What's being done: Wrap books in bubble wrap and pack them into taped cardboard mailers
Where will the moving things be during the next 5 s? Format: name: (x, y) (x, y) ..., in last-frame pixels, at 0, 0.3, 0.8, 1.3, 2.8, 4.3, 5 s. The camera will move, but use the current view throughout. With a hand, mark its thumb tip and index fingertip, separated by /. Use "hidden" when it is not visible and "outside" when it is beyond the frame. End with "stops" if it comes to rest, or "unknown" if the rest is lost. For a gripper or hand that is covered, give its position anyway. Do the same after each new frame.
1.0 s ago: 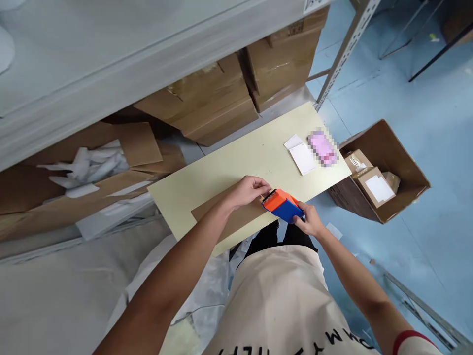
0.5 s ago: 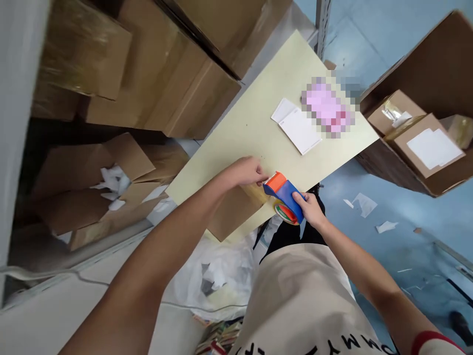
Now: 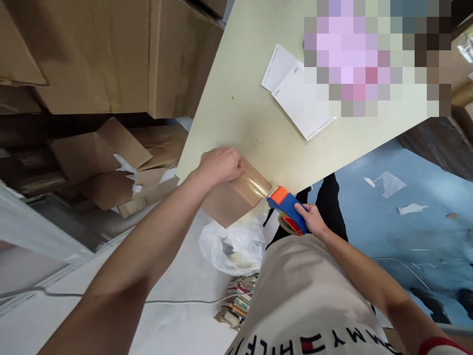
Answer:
orange and blue tape dispenser: (288, 210) (284, 212) (279, 213) (266, 196) (253, 185) (226, 149) (278, 196)
small brown cardboard mailer box: (234, 192) (236, 196) (232, 200) (230, 199) (224, 177) (218, 170) (216, 166)
left hand: (242, 170)/(236, 172) (246, 172)/(242, 174) (250, 195)/(249, 173) (232, 199)/(229, 171) (186, 186)/(176, 182) (207, 182)/(166, 158) (203, 179)/(163, 160)
right hand: (292, 203)/(298, 218) (289, 205)/(296, 220) (286, 207)/(291, 220) (270, 180)/(267, 188) (257, 195)/(255, 163) (233, 153)/(220, 132) (290, 202)/(277, 174)

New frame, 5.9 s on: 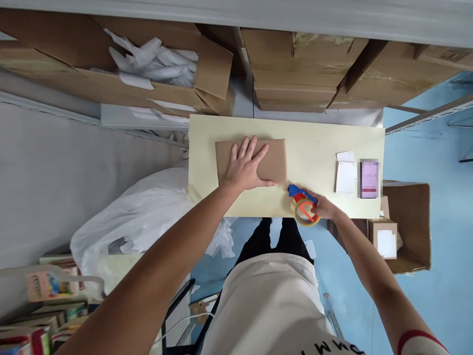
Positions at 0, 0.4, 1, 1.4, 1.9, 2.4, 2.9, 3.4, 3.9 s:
orange and blue tape dispenser: (303, 204) (271, 211) (261, 224) (279, 167) outside outside stops
small brown cardboard mailer box: (257, 160) (252, 160) (250, 162) (250, 162) (250, 162) (250, 162) (256, 170) (265, 184) (264, 181)
right hand: (311, 206)/(301, 185) (277, 217)/(273, 195) (260, 242)/(263, 228) (284, 227)/(306, 195) outside (305, 162)/(309, 137) (290, 179)/(288, 169) (293, 190)/(301, 175) (279, 202)/(289, 177)

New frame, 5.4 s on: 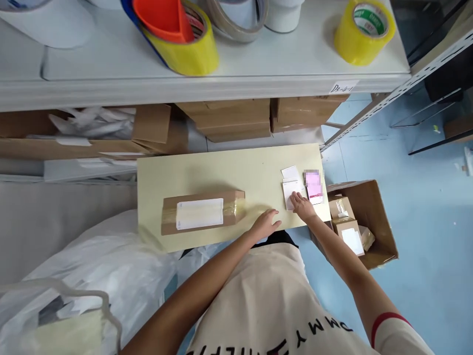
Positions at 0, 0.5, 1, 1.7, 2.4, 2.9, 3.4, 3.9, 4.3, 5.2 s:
white shipping label: (293, 194) (294, 191) (291, 192) (282, 192) (275, 206) (272, 203) (266, 192) (267, 201) (218, 216) (156, 255)
left hand: (280, 221)/(280, 213) (286, 195)/(286, 202) (290, 196)/(280, 192) (276, 186)/(272, 185) (286, 198)/(282, 207) (285, 192)/(279, 200) (274, 179)/(271, 186) (252, 210)/(250, 199) (186, 251)/(197, 234) (149, 297)/(168, 283)
right hand: (296, 208)/(288, 198) (296, 202)/(294, 206) (294, 206)/(290, 211) (288, 204)/(288, 200) (288, 200)/(289, 204) (291, 198)/(290, 200) (292, 211)/(291, 202) (277, 199)/(281, 186) (195, 253)/(192, 242) (157, 289)/(171, 277)

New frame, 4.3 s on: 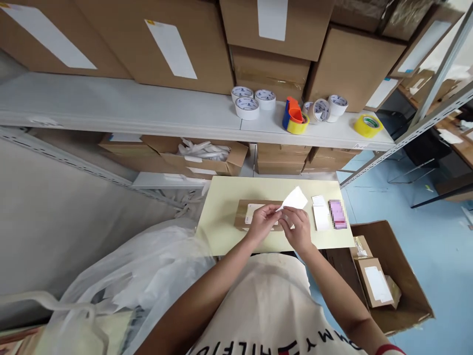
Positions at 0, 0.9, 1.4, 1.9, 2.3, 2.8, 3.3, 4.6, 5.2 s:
white shipping label: (294, 200) (261, 216) (281, 225) (281, 220) (289, 196) (272, 210) (250, 213) (263, 214) (263, 215)
white label backing paper: hidden hidden hidden (244, 229) (199, 177) hidden hidden hidden hidden
left hand: (283, 212)/(281, 210) (273, 226)/(271, 231) (288, 231)/(285, 238) (232, 222)/(228, 230) (197, 187)/(198, 189) (211, 162)/(212, 158) (238, 212)/(239, 216) (248, 215)/(247, 222) (251, 217)/(260, 210)
right hand: (283, 219)/(280, 213) (269, 230)/(271, 228) (289, 232)/(289, 234) (297, 217)/(299, 222) (289, 208)/(292, 213) (277, 216)/(280, 222) (257, 221)/(260, 215) (273, 213)/(273, 214) (267, 220)/(270, 211)

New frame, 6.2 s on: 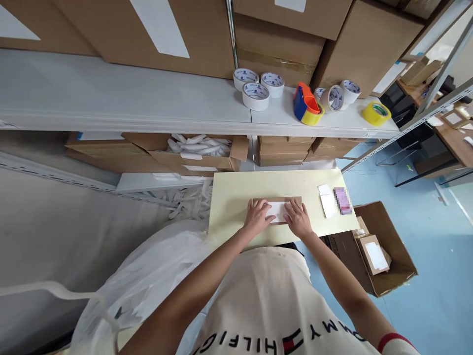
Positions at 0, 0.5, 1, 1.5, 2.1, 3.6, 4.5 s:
small brown cardboard mailer box: (276, 210) (278, 213) (297, 209) (385, 237) (401, 251) hidden hidden
white shipping label: (276, 211) (279, 214) (299, 211) (386, 238) (406, 254) hidden hidden
left hand: (272, 215)/(273, 208) (265, 215)/(252, 202) (287, 210)/(278, 197) (377, 233)/(366, 214) (394, 242)/(392, 229) outside/(225, 346) outside
right hand: (286, 216)/(284, 206) (295, 214)/(304, 202) unknown

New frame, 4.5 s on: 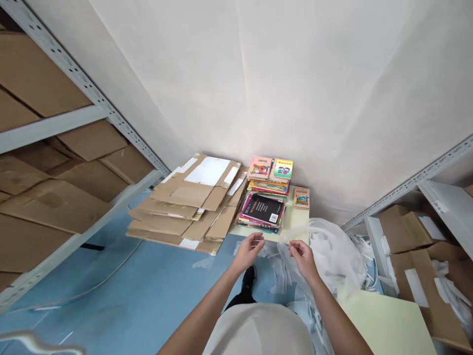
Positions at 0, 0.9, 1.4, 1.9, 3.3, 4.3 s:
pink children's book: (259, 167) (259, 167) (257, 172) (258, 180) outside outside
left hand: (265, 241)/(263, 236) (251, 180)/(251, 175) (251, 185)/(249, 177) (245, 183)/(248, 183) outside outside
right hand: (290, 246)/(288, 244) (255, 182)/(262, 176) (251, 187)/(261, 180) (259, 183)/(263, 184) outside outside

